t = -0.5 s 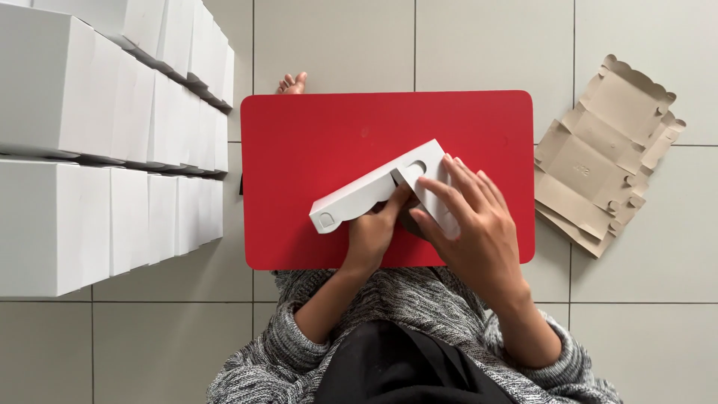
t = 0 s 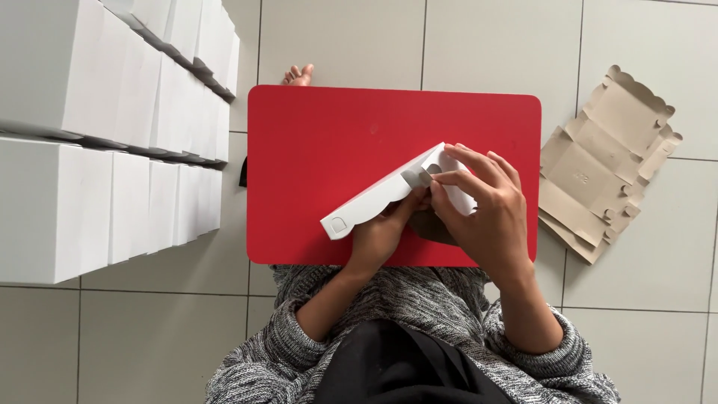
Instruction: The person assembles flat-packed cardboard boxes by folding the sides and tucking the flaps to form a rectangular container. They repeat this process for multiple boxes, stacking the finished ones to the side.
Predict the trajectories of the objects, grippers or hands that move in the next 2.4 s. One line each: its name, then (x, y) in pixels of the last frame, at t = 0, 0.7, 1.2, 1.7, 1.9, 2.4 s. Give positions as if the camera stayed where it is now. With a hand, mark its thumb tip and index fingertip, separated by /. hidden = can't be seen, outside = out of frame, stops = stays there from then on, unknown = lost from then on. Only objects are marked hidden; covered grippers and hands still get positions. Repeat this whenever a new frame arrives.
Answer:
left hand: (434, 196)/(417, 184) (439, 227)/(432, 193) (448, 228)/(439, 198) (441, 209)/(436, 200) (434, 206)/(420, 199) (429, 202)/(425, 178)
right hand: (433, 185)/(437, 185) (426, 186)/(422, 185) (423, 197)/(421, 172) (420, 211)/(430, 179) (443, 216)/(459, 202) (450, 202)/(455, 205)

